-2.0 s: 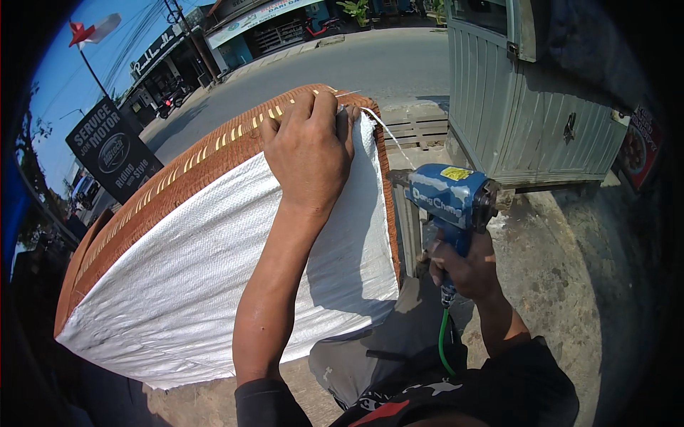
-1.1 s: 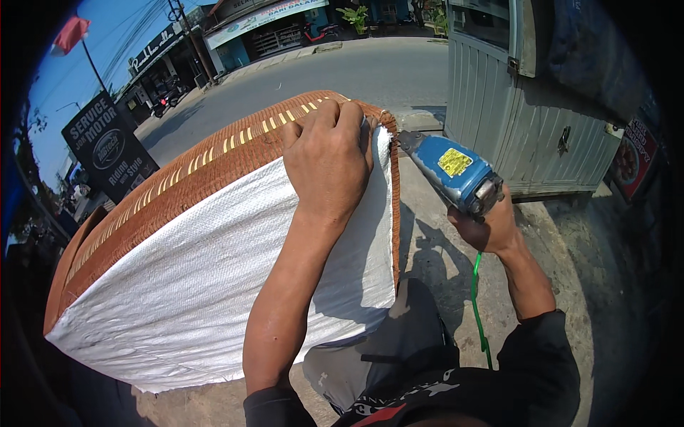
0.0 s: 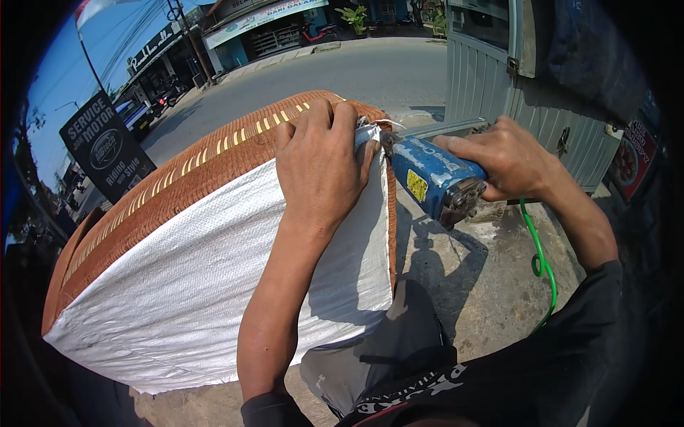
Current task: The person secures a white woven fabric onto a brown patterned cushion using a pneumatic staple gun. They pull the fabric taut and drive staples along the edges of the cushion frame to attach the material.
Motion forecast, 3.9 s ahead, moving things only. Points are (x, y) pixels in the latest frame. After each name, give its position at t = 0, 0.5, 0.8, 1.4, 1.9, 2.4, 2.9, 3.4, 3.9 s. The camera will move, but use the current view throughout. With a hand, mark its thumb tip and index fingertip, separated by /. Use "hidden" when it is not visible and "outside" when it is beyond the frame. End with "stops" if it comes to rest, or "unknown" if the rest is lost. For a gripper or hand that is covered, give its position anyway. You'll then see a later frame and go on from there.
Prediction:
blue pneumatic staple gun: (436, 175) (438, 187) (427, 221) (423, 318) (426, 311) (421, 282) (404, 175) (401, 171) (359, 186)
thin white fabric strip: (395, 148) (395, 148) (395, 148) (404, 139) (631, 214) (539, 299) hidden hidden hidden
left hand: (367, 146)/(346, 122) (373, 150)/(350, 128) (363, 142)/(344, 110) (399, 50)/(400, 54) (490, 88)/(502, 59) (326, 149)/(322, 139) (324, 138)/(301, 153) (261, 178)/(246, 185) (257, 179)/(240, 186)
right hand: (467, 175)/(436, 148) (469, 183)/(443, 161) (453, 238)/(435, 201) (436, 343)/(435, 328) (426, 338)/(431, 330) (426, 309)/(431, 304) (388, 216)/(389, 214) (378, 223)/(386, 230) (348, 230)/(353, 243)

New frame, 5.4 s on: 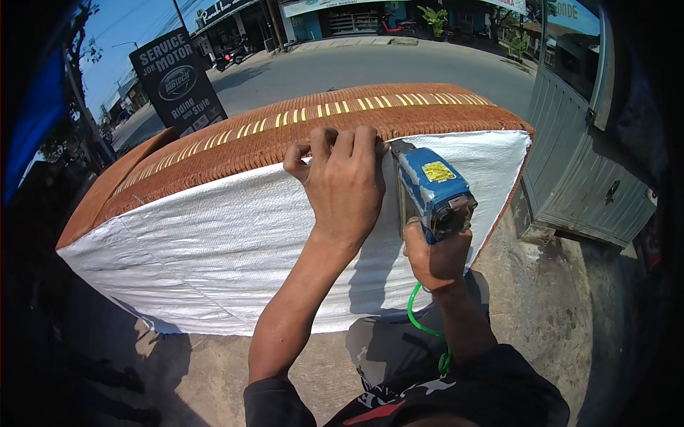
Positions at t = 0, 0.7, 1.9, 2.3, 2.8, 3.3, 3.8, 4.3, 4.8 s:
blue pneumatic staple gun: (431, 192) (386, 200) (389, 288) (377, 239) (373, 205) (374, 208) (372, 203) (317, 208) (309, 222)
left hand: (373, 146)/(366, 149) (330, 156)/(330, 148) (272, 155)/(261, 141) (269, 156)/(265, 142) (277, 159)/(273, 149) (281, 159)/(277, 149) (281, 160)/(278, 150) (220, 180)/(224, 169) (211, 186)/(210, 173)
right hand: (406, 226)/(413, 225) (363, 236)/(367, 231) (397, 307)/(399, 310) (351, 277)/(354, 265) (339, 234)/(347, 230) (344, 231)/(356, 223) (345, 229)/(349, 230) (303, 247)/(305, 240) (284, 248)/(291, 246)

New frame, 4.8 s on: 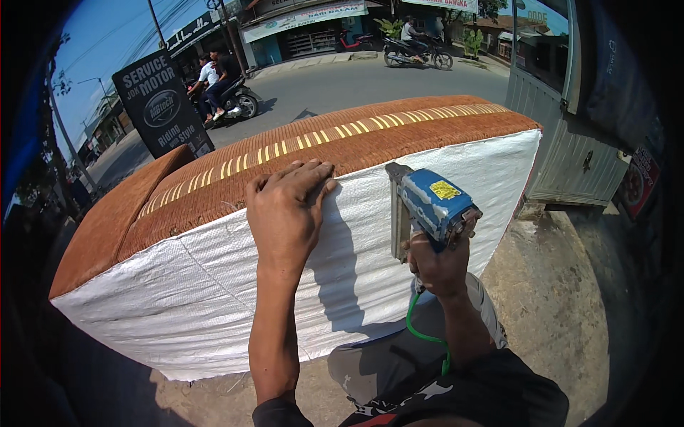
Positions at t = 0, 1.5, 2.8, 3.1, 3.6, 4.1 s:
blue pneumatic staple gun: (433, 207) (340, 236) (242, 268) (212, 277) (348, 351) (492, 301)
left hand: (333, 181)/(328, 168) (225, 217)/(219, 201) (129, 232)/(132, 230) (128, 231)/(134, 231) (126, 221)/(132, 224) (320, 124)/(295, 134)
right hand: (410, 236)/(414, 233) (313, 270)/(319, 273) (242, 309)/(240, 264) (224, 311)/(219, 269) (360, 363)/(364, 347) (485, 318)/(487, 313)

